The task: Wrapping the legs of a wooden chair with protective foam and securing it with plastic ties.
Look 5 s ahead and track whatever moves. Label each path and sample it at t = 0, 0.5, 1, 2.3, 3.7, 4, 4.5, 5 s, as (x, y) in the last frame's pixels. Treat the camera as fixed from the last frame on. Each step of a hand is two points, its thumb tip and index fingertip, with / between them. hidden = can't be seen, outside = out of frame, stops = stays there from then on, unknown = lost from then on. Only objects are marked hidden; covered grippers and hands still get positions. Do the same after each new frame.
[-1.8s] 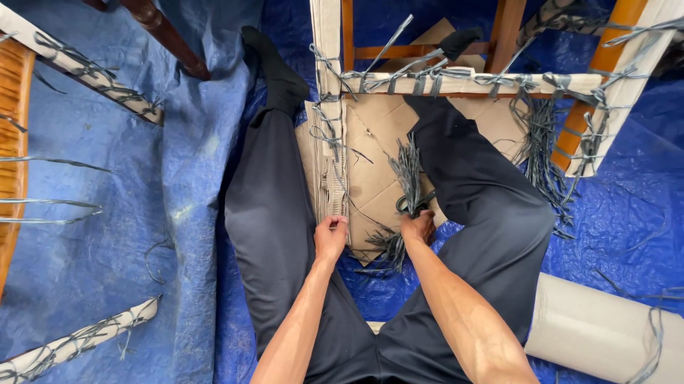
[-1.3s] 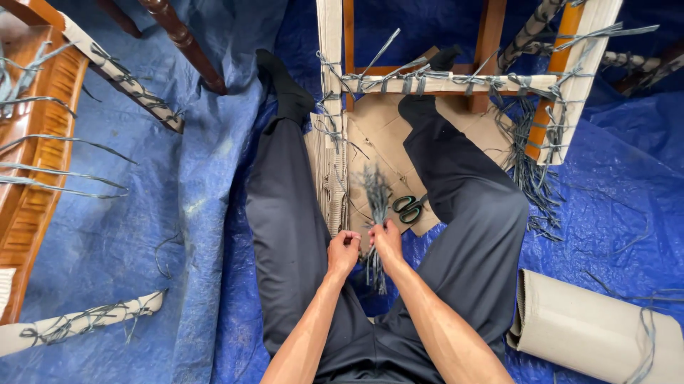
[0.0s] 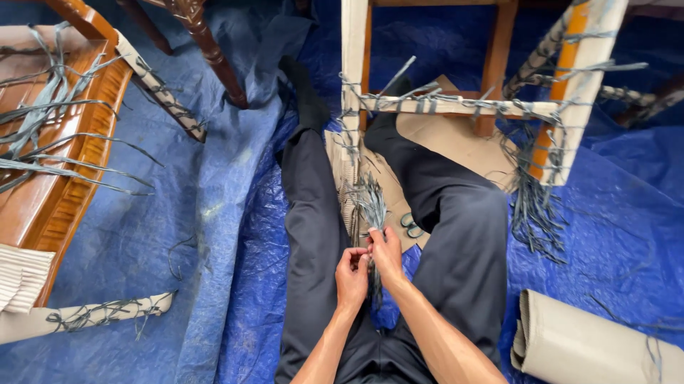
bundle of grey plastic ties: (374, 222) (390, 173) (360, 194) (349, 196) (347, 195) (357, 201) (356, 178) (354, 144)
grey plastic tie: hidden hidden hidden hidden (296, 153) (266, 109) (332, 128) (381, 4)
left hand: (366, 253)/(366, 252) (352, 218)/(353, 218) (328, 183)/(330, 182) (334, 200)/(335, 200) (275, 138)/(279, 140) (221, 98)/(226, 102) (324, 107)/(325, 110) (323, 46)/(328, 47)
right hand: (372, 229)/(371, 234) (390, 185)/(387, 187) (368, 212)/(364, 213) (357, 212)/(355, 208) (366, 207)/(365, 209) (374, 213)/(378, 213) (337, 146)/(329, 138) (395, 8)/(391, 19)

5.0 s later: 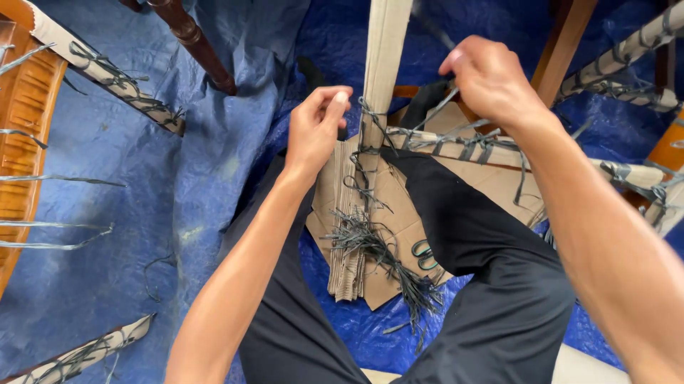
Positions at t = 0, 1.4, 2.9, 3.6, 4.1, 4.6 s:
grey plastic tie: (440, 38) (362, 74) (379, 58) (376, 65) (377, 74) (379, 76)
left hand: (346, 94)/(352, 90) (352, 67)/(350, 62) (359, 64)/(374, 44) (378, 45)/(383, 68) (321, 55)/(330, 61) (321, 60)/(329, 65)
right hand: (460, 45)/(450, 56) (428, 80)/(408, 68) (393, 41)/(391, 56) (384, 74)/(384, 66) (424, 81)/(423, 86) (396, 77)/(393, 73)

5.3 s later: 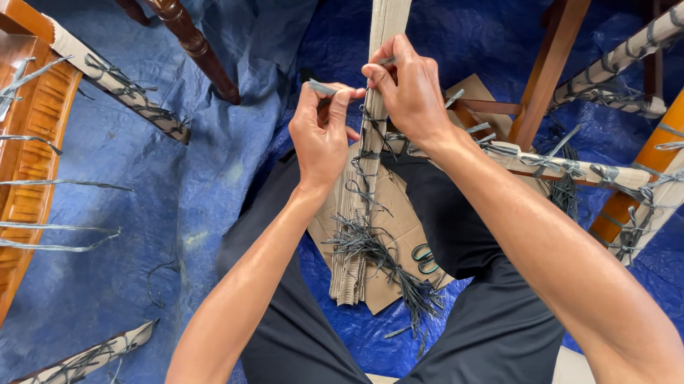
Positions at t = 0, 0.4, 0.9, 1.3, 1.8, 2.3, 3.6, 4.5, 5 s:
left hand: (342, 88)/(344, 93) (370, 51)/(360, 56) (360, 81)/(361, 83) (372, 89)/(373, 63) (369, 74)/(376, 65) (369, 79)/(368, 77) (326, 232)/(324, 224) (320, 229)/(321, 233) (328, 229)/(332, 237)
right hand: (367, 62)/(377, 60) (369, 82)/(373, 79) (370, 80)/(380, 85) (383, 88)/(383, 80) (381, 81)/(386, 74) (379, 82)/(384, 78) (391, 281)/(397, 267) (376, 277)/(370, 269) (376, 279)/(369, 270)

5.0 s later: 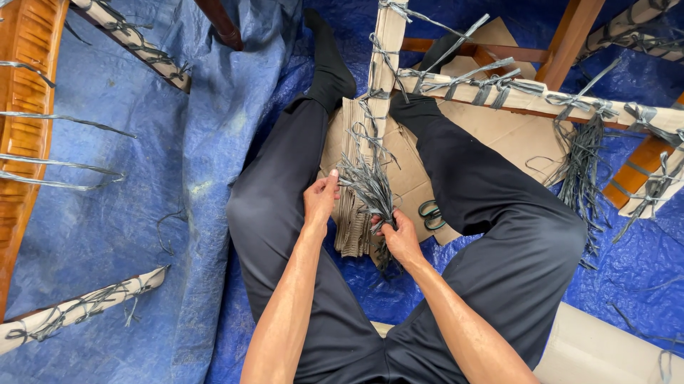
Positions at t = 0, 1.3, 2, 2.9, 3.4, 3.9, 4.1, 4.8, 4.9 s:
bundle of grey plastic ties: (378, 203) (389, 199) (395, 190) stops
grey plastic tie: hidden (307, 145) (390, 115) outside outside outside outside outside outside
left hand: (335, 173)/(339, 182) (255, 103)/(265, 104) (364, 75)/(375, 71) outside outside outside outside outside outside
right hand: (383, 224)/(375, 215) (388, 210)/(390, 213) (391, 130)/(374, 129) outside outside outside outside outside outside

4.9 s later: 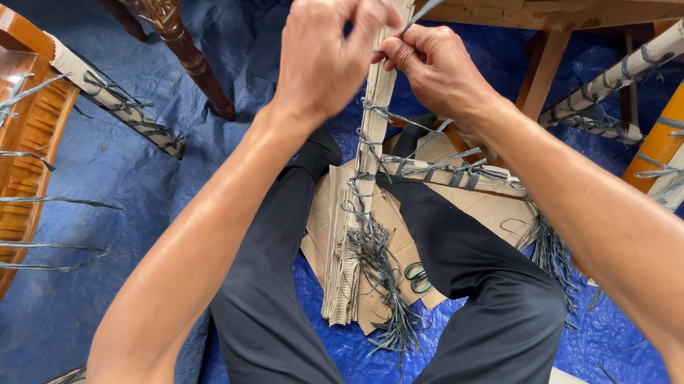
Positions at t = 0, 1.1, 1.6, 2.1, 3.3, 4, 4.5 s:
grey plastic tie: (401, 34) (377, 60) (373, 63) (370, 60) (377, 53) (418, 102) (418, 102)
left hand: (391, 9)/(396, 26) (320, 46)/(329, 55) (331, 54)/(338, 68) (357, 9)/(367, 26) (366, 39)/(359, 41) (311, 216)/(311, 211) (328, 252)/(329, 246)
right hand: (383, 50)/(388, 63) (414, 72)/(424, 76) (387, 28)/(396, 32) (377, 46)/(377, 48) (387, 57)/(399, 55) (395, 272)/(407, 257) (380, 301)/(399, 286)

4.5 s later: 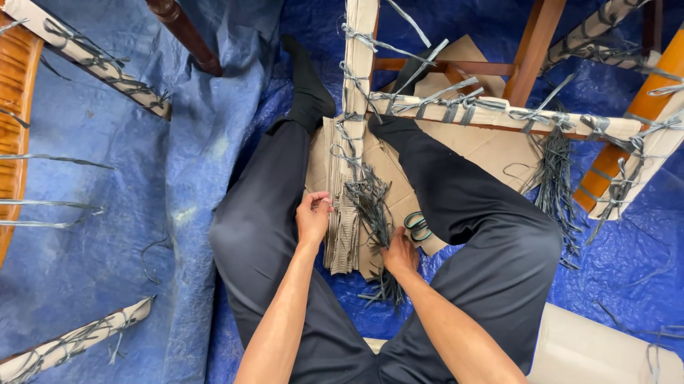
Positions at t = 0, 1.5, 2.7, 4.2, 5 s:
bundle of grey plastic ties: (378, 228) (358, 217) (373, 218) (378, 197) (378, 197)
grey plastic tie: hidden hidden (304, 188) outside outside
left hand: (326, 200)/(327, 195) (327, 190)/(329, 195) (282, 182)/(287, 180) outside outside
right hand: (381, 248)/(400, 233) (365, 236)/(370, 228) (385, 231)/(387, 234) outside outside

